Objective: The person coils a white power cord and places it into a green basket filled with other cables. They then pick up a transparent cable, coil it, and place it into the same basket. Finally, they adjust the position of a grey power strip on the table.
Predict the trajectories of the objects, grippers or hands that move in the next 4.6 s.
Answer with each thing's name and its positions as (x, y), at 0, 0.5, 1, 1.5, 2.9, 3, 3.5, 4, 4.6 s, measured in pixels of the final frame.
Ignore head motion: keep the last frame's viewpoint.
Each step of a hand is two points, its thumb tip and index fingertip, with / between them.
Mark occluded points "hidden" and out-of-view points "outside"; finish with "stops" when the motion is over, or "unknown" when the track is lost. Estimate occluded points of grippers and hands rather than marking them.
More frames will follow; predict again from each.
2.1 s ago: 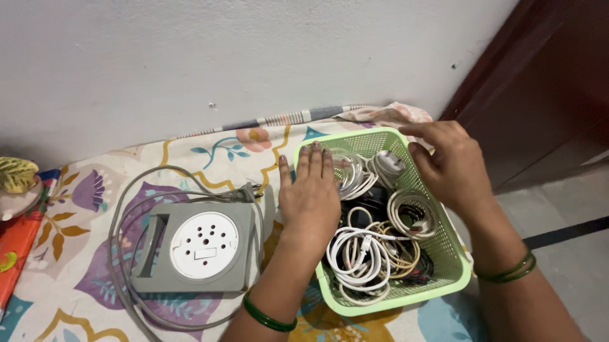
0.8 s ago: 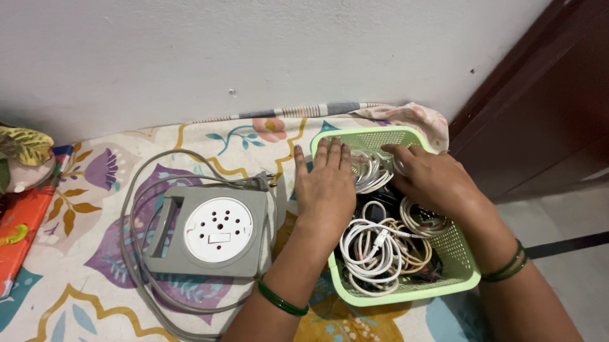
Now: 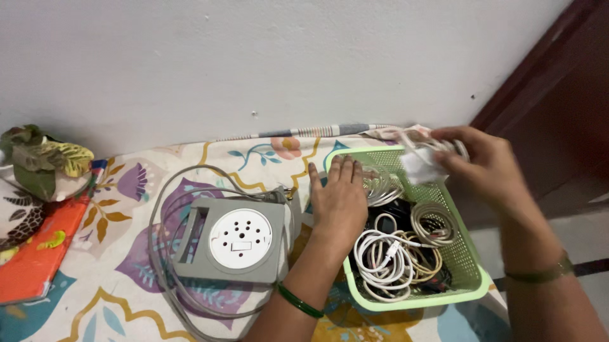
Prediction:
white charger with coiled cord: (423, 161) (371, 178) (367, 181) (370, 182) (390, 184) (392, 186) (386, 188) stops
small greyish coiled cable: (434, 224) (434, 224) (434, 224) (434, 224) (429, 200) (428, 198) (424, 205) stops
left hand: (360, 187)/(354, 160) (359, 177)/(351, 138) (363, 185)/(347, 161) (371, 190)/(347, 167) (371, 188)/(385, 169) (374, 191)/(383, 161) (374, 213)/(366, 180) (373, 218)/(362, 188) (376, 268)/(369, 244)
right hand: (429, 154)/(427, 133) (378, 169)/(370, 154) (370, 198)/(374, 149) (378, 190)/(376, 142) (426, 207)/(407, 193) (424, 204)/(413, 189) (442, 221)/(422, 196) (427, 230)/(410, 207) (394, 270)/(375, 239)

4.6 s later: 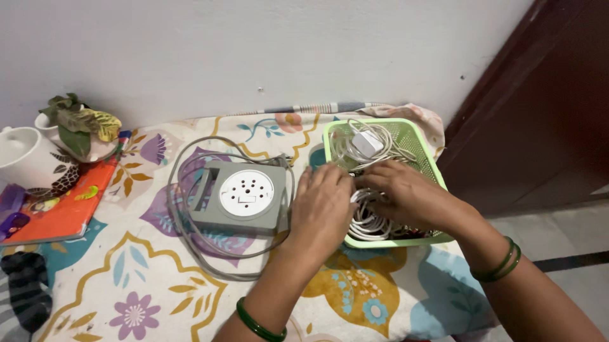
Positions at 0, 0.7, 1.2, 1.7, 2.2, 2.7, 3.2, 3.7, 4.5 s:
coiled white cable: (367, 211) (457, 157) (413, 162) (410, 197) (405, 193) (412, 189) stops
loosely coiled beige and gold cables: (399, 206) (404, 202) (394, 209) (392, 211) (391, 214) (386, 213) (374, 211) (370, 212) (379, 208)
left hand: (356, 206)/(351, 187) (427, 214)/(426, 180) (389, 213)/(386, 204) (385, 205)/(372, 182) (389, 222)/(387, 199) (383, 228)/(375, 217) (362, 215)/(357, 195) (353, 213)/(347, 193) (379, 210)/(365, 172)
right hand: (371, 209)/(356, 184) (464, 146)/(468, 134) (428, 161)/(434, 140) (425, 186)/(436, 182) (424, 214)/(419, 186) (415, 232)/(413, 206) (377, 216)/(392, 207) (386, 222)/(377, 212) (388, 208)/(386, 197)

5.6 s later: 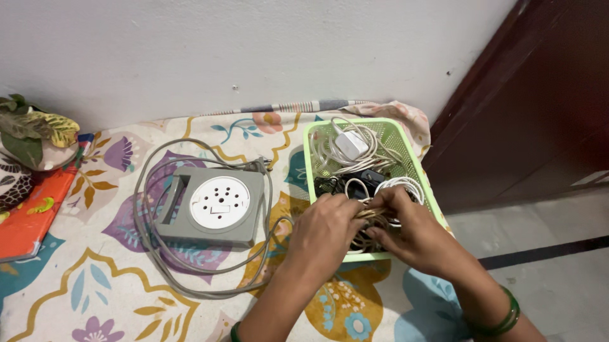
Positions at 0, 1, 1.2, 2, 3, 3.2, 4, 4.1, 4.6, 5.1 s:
loosely coiled beige and gold cables: (367, 218) (366, 223) (366, 229) (359, 233) (359, 226) (351, 227) (356, 212) stops
left hand: (362, 223)/(358, 212) (360, 221)/(363, 209) (354, 219)/(362, 217) (348, 221)/(352, 221) (338, 226)/(344, 217) (319, 245)/(317, 223) (211, 278)/(222, 267) (159, 279)/(189, 262) outside (133, 222)/(129, 216)
right hand: (373, 231)/(379, 207) (378, 236)/(377, 214) (380, 240)/(378, 212) (344, 275)/(340, 246) (368, 249)/(362, 229) (365, 242)/(365, 212) (272, 264)/(253, 238) (269, 255)/(255, 233) (247, 260)/(217, 221) (248, 273)/(230, 238)

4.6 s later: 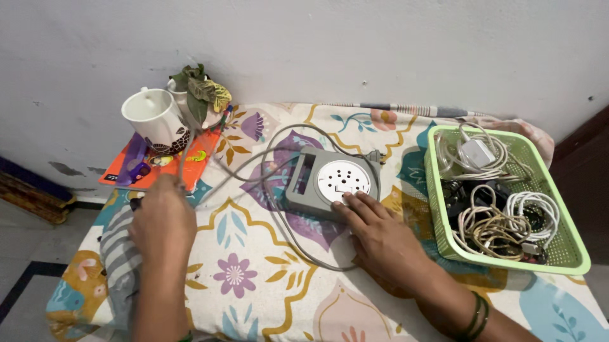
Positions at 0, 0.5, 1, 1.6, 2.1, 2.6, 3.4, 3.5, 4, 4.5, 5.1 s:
grey extension reel with cord: (334, 184) (337, 190) (328, 193) (334, 191) (333, 188) (367, 225) (381, 220) (382, 227) stops
left hand: (178, 186)/(175, 186) (279, 186)/(274, 181) (393, 213)/(376, 198) (325, 175)/(325, 159) (221, 163)/(218, 153) (242, 72)/(266, 20) (385, 254)/(361, 217) (374, 242)/(359, 217) (377, 203)/(362, 194) (388, 220)/(361, 201) (376, 244)/(363, 201)
right hand: (356, 242)/(336, 201) (357, 255)/(346, 219) (433, 235)/(432, 216) (386, 219)/(380, 203) (309, 217)/(300, 199) (361, 286)/(356, 261) (409, 268)/(410, 239) (415, 271)/(412, 248) (408, 253)/(411, 244) (397, 254)/(393, 227) (387, 234)/(392, 212)

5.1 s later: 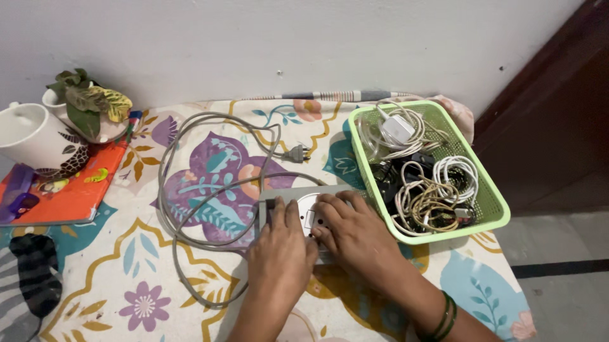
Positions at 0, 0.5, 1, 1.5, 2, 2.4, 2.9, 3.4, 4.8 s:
left hand: (308, 241)/(291, 198) (303, 203)/(282, 196) (318, 195)/(285, 193) (234, 232)/(242, 198) (312, 243)/(284, 186) (301, 206)/(286, 193) (300, 206)/(280, 197) (319, 220)/(288, 196) (299, 218)/(280, 220)
right hand: (314, 231)/(319, 206) (318, 263)/(330, 256) (317, 273)/(323, 250) (356, 233)/(329, 202) (339, 212)/(328, 196) (344, 246)/(344, 230) (339, 248)/(343, 238) (354, 260)/(329, 227) (352, 241)/(350, 226)

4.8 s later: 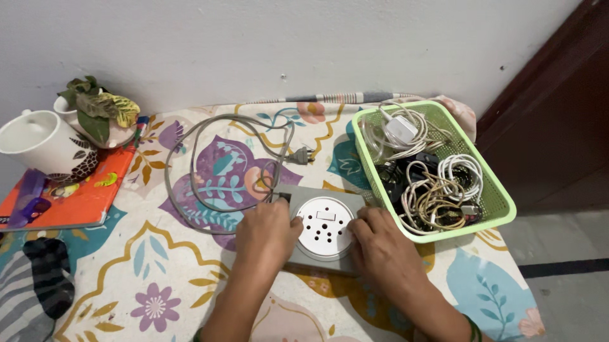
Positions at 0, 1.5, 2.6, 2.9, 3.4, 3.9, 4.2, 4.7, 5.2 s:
grey extension reel with cord: (317, 227) (317, 228) (323, 224) (316, 227) (314, 228) (320, 232) (322, 234) (317, 233) (319, 240)
left hand: (302, 220)/(283, 222) (309, 210)/(289, 211) (309, 225)/(295, 200) (327, 245)/(289, 199) (306, 238)/(289, 201) (303, 222)/(291, 218) (321, 208)/(292, 211) (326, 254)/(298, 198) (311, 236)/(300, 206)
right hand: (355, 242)/(353, 227) (354, 266)/(348, 243) (372, 264)/(355, 244) (353, 238)/(335, 214) (347, 220)/(339, 208) (363, 259)/(354, 240) (346, 285)/(335, 259) (348, 231)/(328, 208) (351, 239)/(348, 225)

